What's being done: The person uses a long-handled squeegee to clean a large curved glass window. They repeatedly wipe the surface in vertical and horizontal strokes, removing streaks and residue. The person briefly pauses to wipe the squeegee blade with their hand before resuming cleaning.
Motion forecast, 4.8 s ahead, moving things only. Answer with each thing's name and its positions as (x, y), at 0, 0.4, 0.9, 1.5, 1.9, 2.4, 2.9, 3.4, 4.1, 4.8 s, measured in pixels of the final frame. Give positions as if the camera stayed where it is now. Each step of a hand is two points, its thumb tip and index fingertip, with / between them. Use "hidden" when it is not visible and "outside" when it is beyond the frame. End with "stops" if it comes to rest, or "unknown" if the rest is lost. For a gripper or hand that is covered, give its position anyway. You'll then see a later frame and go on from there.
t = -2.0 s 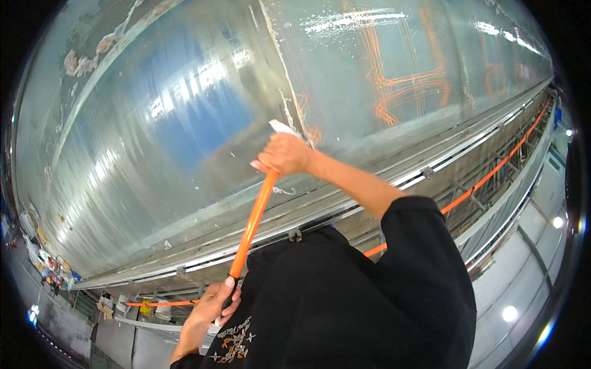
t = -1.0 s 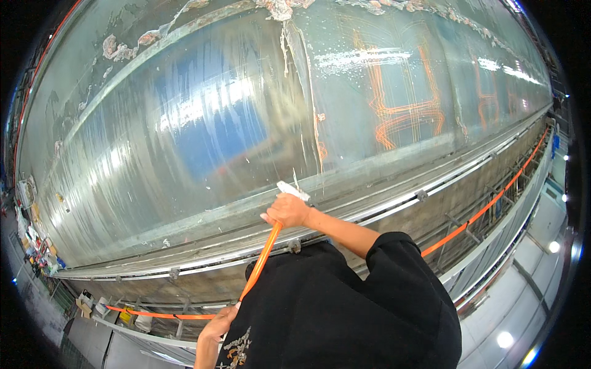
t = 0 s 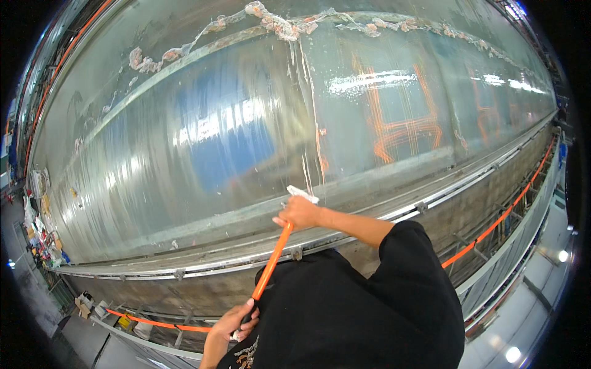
orange long-handled scraper: (272, 265) (270, 223) (237, 80) (280, 260) (257, 151) (250, 152) (263, 214) (241, 72) (238, 99) (237, 107)
left hand: (251, 297)/(253, 316) (253, 263)/(258, 287) (215, 96)/(220, 117) (265, 298)/(272, 317) (238, 184)/(249, 212) (236, 177)/(246, 203) (252, 254)/(264, 278) (221, 88)/(227, 110) (213, 118)/(222, 142) (216, 138)/(227, 165)
right hand: (275, 220)/(292, 218) (271, 171)/(289, 170) (250, 43)/(264, 48) (276, 232)/(291, 224) (250, 109)/(269, 112) (248, 107)/(260, 110) (250, 165)/(268, 169) (242, 38)/(256, 46) (237, 56)/(252, 68) (233, 67)/(249, 74)

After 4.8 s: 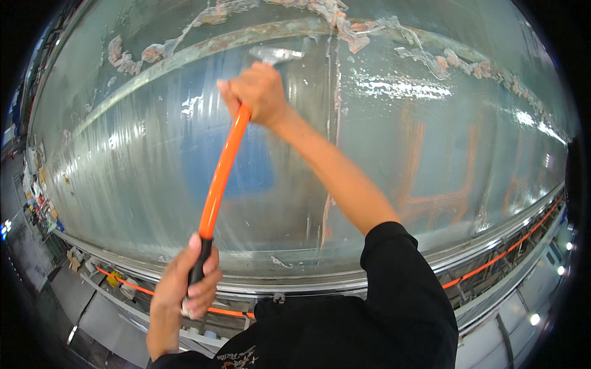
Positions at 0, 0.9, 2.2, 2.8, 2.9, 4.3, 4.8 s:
orange long-handled scraper: (221, 177) (238, 150) (201, 298) (357, 283) (335, 286) (355, 291) (373, 281)
left hand: (190, 235)/(205, 273) (203, 194)/(215, 239) (183, 329)/(177, 340) (332, 313)/(311, 327) (317, 315)/(297, 330) (342, 325)/(318, 345) (364, 316)/(342, 332)
right hand: (223, 91)/(247, 104) (247, 60)/(269, 75) (222, 272)/(222, 267) (366, 253)/(371, 249) (354, 256)/(357, 251) (368, 254)/(371, 253) (386, 244)/(385, 238)

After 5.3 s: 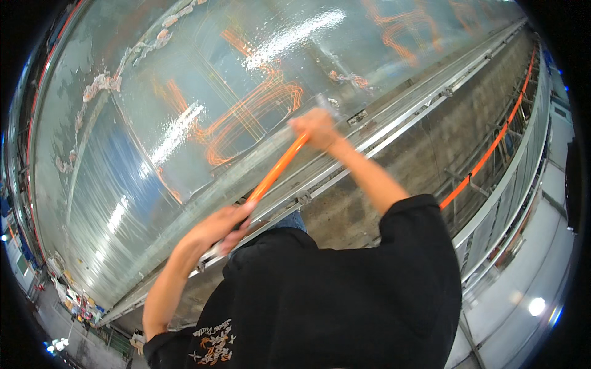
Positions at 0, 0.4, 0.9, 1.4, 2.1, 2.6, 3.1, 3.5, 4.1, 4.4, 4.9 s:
orange long-handled scraper: (271, 178) (252, 206) (205, 288) (171, 259) (119, 186) (187, 281) (172, 262) (106, 181) (191, 282) (169, 259) (97, 158)
left hand: (255, 203)/(243, 230) (233, 235)/(232, 257) (201, 314)/(213, 326) (164, 288)/(175, 307) (108, 210)/(118, 229) (194, 314)/(192, 321) (172, 299)/(179, 309) (96, 209)/(104, 224) (186, 313)/(197, 325) (163, 293)/(175, 310) (82, 179)/(91, 197)
right hand: (291, 129)/(301, 131) (266, 150)/(282, 155) (194, 252)/(206, 246) (164, 217)/(174, 212) (111, 143)/(125, 135) (185, 258)/(186, 251) (166, 231)/(177, 223) (104, 131)/(115, 124) (183, 252)/(193, 249) (163, 220)/(174, 218) (94, 109)/(106, 104)

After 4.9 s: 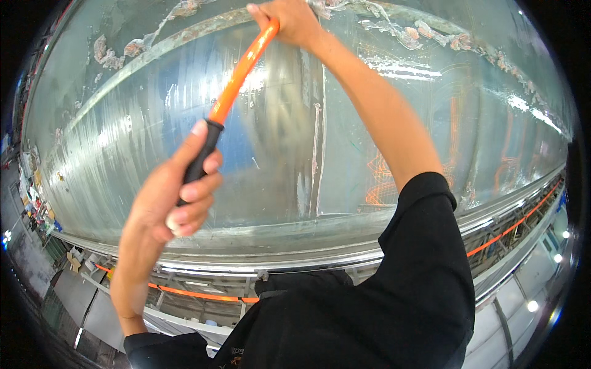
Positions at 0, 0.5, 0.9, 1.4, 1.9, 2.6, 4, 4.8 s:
orange long-handled scraper: (230, 92) (258, 293) (267, 273) (244, 80) (259, 286) (256, 253) (263, 284) (265, 271)
left hand: (194, 119)/(207, 169) (241, 324)/(248, 338) (250, 313)/(255, 330) (211, 103)/(230, 151) (244, 320)/(252, 333) (236, 308)/(244, 331) (252, 321)/(258, 337) (252, 309)/(259, 328)
right hand: (251, 10)/(271, 20) (254, 252)/(271, 255) (264, 213)/(281, 219) (256, 5)/(275, 15) (253, 241)/(270, 243) (252, 181)/(271, 188) (260, 215)/(274, 223) (262, 197)/(280, 206)

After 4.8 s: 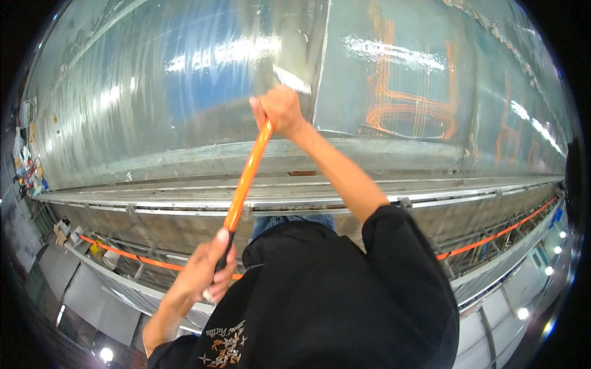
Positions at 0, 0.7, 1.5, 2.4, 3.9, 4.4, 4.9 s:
orange long-handled scraper: (246, 181) (238, 54) (228, 200) outside (249, 211) (263, 36) (245, 164)
left hand: (221, 229)/(229, 263) (194, 83)/(196, 134) (201, 251)/(207, 273) outside/(178, 22) (221, 253)/(222, 279) (221, 54)/(219, 105) (216, 211)/(225, 247)
right hand: (252, 102)/(270, 115) (255, 1)/(273, 17) (230, 148)/(248, 153) outside (261, 148)/(278, 158) outside/(292, 8) (253, 96)/(271, 105)

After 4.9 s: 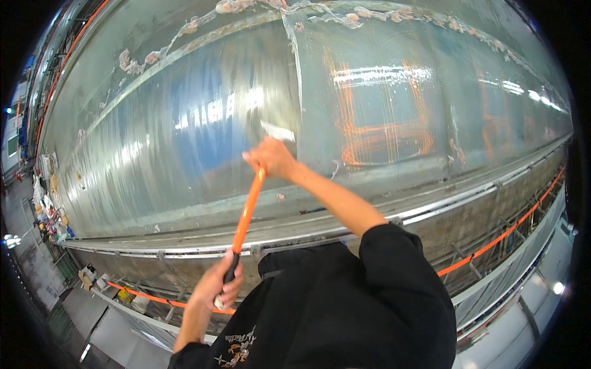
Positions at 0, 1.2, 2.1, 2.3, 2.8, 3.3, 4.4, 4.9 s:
orange long-handled scraper: (247, 214) (232, 91) (260, 266) (265, 180) (277, 258) (259, 98) (284, 250) (252, 82)
left hand: (228, 250)/(237, 275) (209, 96)/(215, 122) (247, 298)/(249, 323) (252, 216)/(257, 246) (264, 294)/(267, 315) (240, 122)/(246, 157) (272, 292)/(273, 315) (239, 91)/(248, 121)
right hand: (247, 159)/(262, 163) (252, 36)/(264, 45) (262, 207)/(276, 214) (267, 120)/(280, 125) (276, 204)/(289, 210) (260, 52)/(274, 60) (281, 202)/(296, 206) (260, 34)/(273, 43)

